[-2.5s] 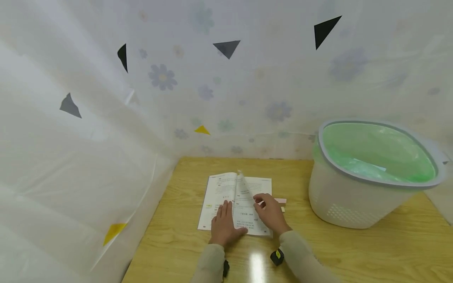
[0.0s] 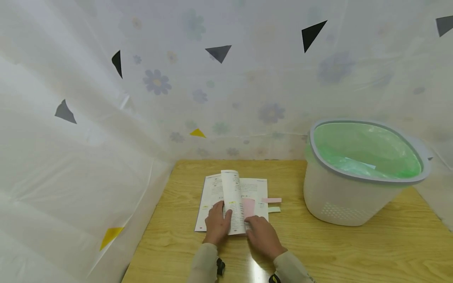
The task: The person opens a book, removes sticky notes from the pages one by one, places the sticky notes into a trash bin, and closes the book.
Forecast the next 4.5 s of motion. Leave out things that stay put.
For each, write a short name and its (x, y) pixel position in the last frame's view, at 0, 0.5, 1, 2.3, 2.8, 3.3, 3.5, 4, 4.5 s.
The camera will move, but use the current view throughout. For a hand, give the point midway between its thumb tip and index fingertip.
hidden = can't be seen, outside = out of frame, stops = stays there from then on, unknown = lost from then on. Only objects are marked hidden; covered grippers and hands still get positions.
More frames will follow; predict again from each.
left hand: (228, 205) (227, 205) (226, 207) (236, 216) stops

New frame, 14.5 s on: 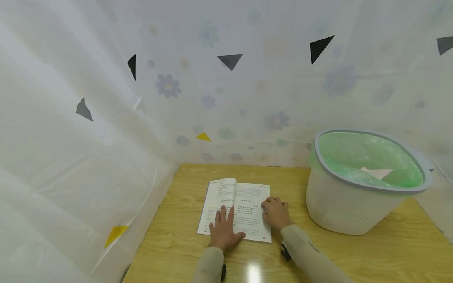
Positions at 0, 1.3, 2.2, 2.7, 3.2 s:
narrow pink sticky tab: hidden hidden (270, 204) (270, 204) (270, 193)
right hand: (265, 210) (268, 208) (268, 207) (271, 204) (272, 194)

